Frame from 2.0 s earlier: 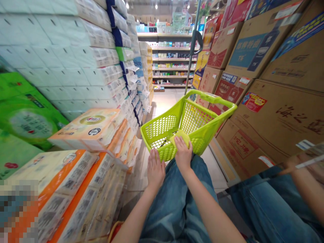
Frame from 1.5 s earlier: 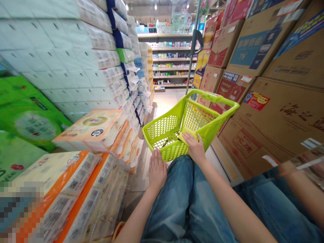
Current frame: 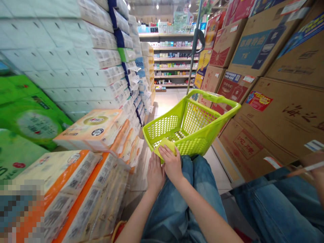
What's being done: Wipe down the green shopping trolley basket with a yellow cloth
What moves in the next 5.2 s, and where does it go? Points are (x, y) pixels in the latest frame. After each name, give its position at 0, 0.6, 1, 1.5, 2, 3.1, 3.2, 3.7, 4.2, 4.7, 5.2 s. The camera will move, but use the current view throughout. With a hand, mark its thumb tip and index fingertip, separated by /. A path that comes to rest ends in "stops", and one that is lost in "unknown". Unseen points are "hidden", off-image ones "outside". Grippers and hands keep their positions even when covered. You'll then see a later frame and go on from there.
yellow cloth: (167, 146) (178, 140) (176, 142) (168, 145) (185, 137) (191, 135) (177, 140) (179, 140) (167, 145) (191, 135) (169, 146)
right hand: (164, 158)/(156, 149) (178, 150)/(171, 140) (180, 153)/(171, 143) (166, 155)/(160, 145) (187, 149)/(178, 138) (190, 147)/(182, 135) (178, 152)/(170, 141) (184, 149)/(173, 141) (168, 155)/(160, 146) (192, 145)/(183, 135) (170, 156)/(161, 148)

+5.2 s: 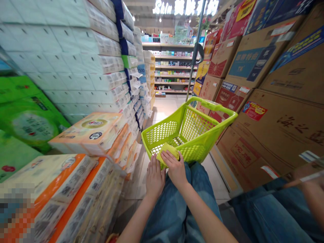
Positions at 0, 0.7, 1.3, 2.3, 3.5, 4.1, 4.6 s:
yellow cloth: (168, 153) (166, 150) (180, 145) (168, 151) (177, 145) (190, 141) (173, 148)
right hand: (168, 163)/(160, 154) (165, 162)/(157, 153) (180, 156)/(173, 145) (170, 161)/(162, 151) (176, 157)/(170, 145) (190, 152)/(182, 140) (177, 158)/(167, 149)

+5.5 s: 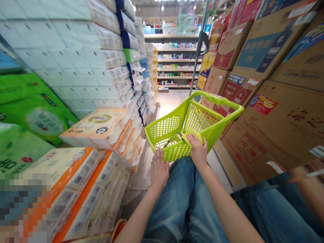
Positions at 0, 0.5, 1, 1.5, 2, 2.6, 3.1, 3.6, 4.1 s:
yellow cloth: (193, 137) (178, 142) (169, 146) (175, 142) (191, 137) (189, 137) (170, 147) (173, 143) (189, 138)
right hand: (192, 148)/(184, 136) (183, 152)/(172, 143) (169, 156)/(161, 148) (175, 153)/(168, 144) (191, 148)/(183, 137) (191, 148)/(182, 137) (171, 157)/(162, 148) (174, 155)/(166, 145) (188, 150)/(181, 138)

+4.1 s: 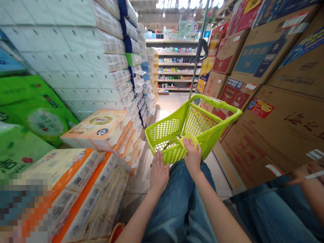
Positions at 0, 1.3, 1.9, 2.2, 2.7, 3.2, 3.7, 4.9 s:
yellow cloth: (189, 140) (193, 138) (196, 137) (193, 135) (184, 134) (178, 139) (209, 117) (184, 135)
green shopping trolley: (187, 130) (187, 130) (187, 130) (186, 129) (183, 128) (176, 132) (168, 135) (171, 133)
left hand: (167, 163)/(161, 151) (167, 164)/(162, 151) (167, 164)/(162, 152) (173, 155)/(169, 143) (177, 144)/(175, 132) (171, 150)/(168, 138) (176, 152)/(176, 141) (178, 153)/(176, 139)
right hand: (188, 152)/(181, 140) (191, 150)/(184, 138) (196, 146)/(187, 137) (193, 144)/(186, 135) (179, 142)/(175, 135) (174, 148)/(169, 140) (208, 128)/(200, 120) (185, 143)/(178, 135)

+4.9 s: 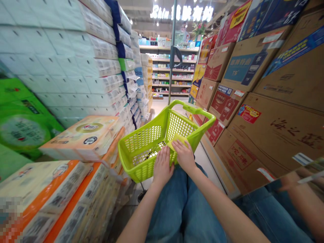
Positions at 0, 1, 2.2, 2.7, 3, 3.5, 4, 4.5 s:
yellow cloth: (179, 142) (184, 132) (182, 131) (199, 124) (177, 135) (183, 132) (200, 124) (180, 135)
green shopping trolley: (165, 140) (173, 131) (169, 130) stops
left hand: (172, 161)/(170, 147) (173, 151)/(172, 139) (168, 154)/(170, 138) stops
right hand: (180, 150)/(172, 142) (189, 140)/(179, 134) (183, 141)/(175, 132) (198, 134)/(191, 125) (179, 145)/(170, 137) (184, 142)/(177, 133) (199, 134)/(192, 125) (185, 143)/(175, 135)

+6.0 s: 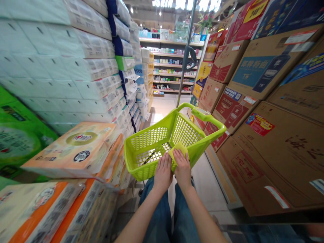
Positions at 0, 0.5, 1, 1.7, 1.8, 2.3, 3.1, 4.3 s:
yellow cloth: (178, 151) (211, 137) (180, 150) (182, 151) (182, 151) (181, 150) (171, 153) (198, 147)
green shopping trolley: (170, 142) (171, 143) (171, 143) (171, 144) (172, 143) (174, 142) (174, 143) (177, 145)
left hand: (170, 170)/(172, 155) (170, 170)/(172, 154) (169, 166)/(168, 152) (186, 160)/(182, 147) (191, 160)/(182, 147) (194, 154)/(194, 139) (176, 163)/(176, 148) (202, 154)/(205, 142)
right hand: (181, 164)/(173, 151) (211, 149)/(204, 137) (178, 162)/(172, 150) (207, 139)/(205, 133) (207, 139)/(204, 134) (206, 139)/(205, 132) (207, 141)/(206, 134) (212, 145)/(210, 137)

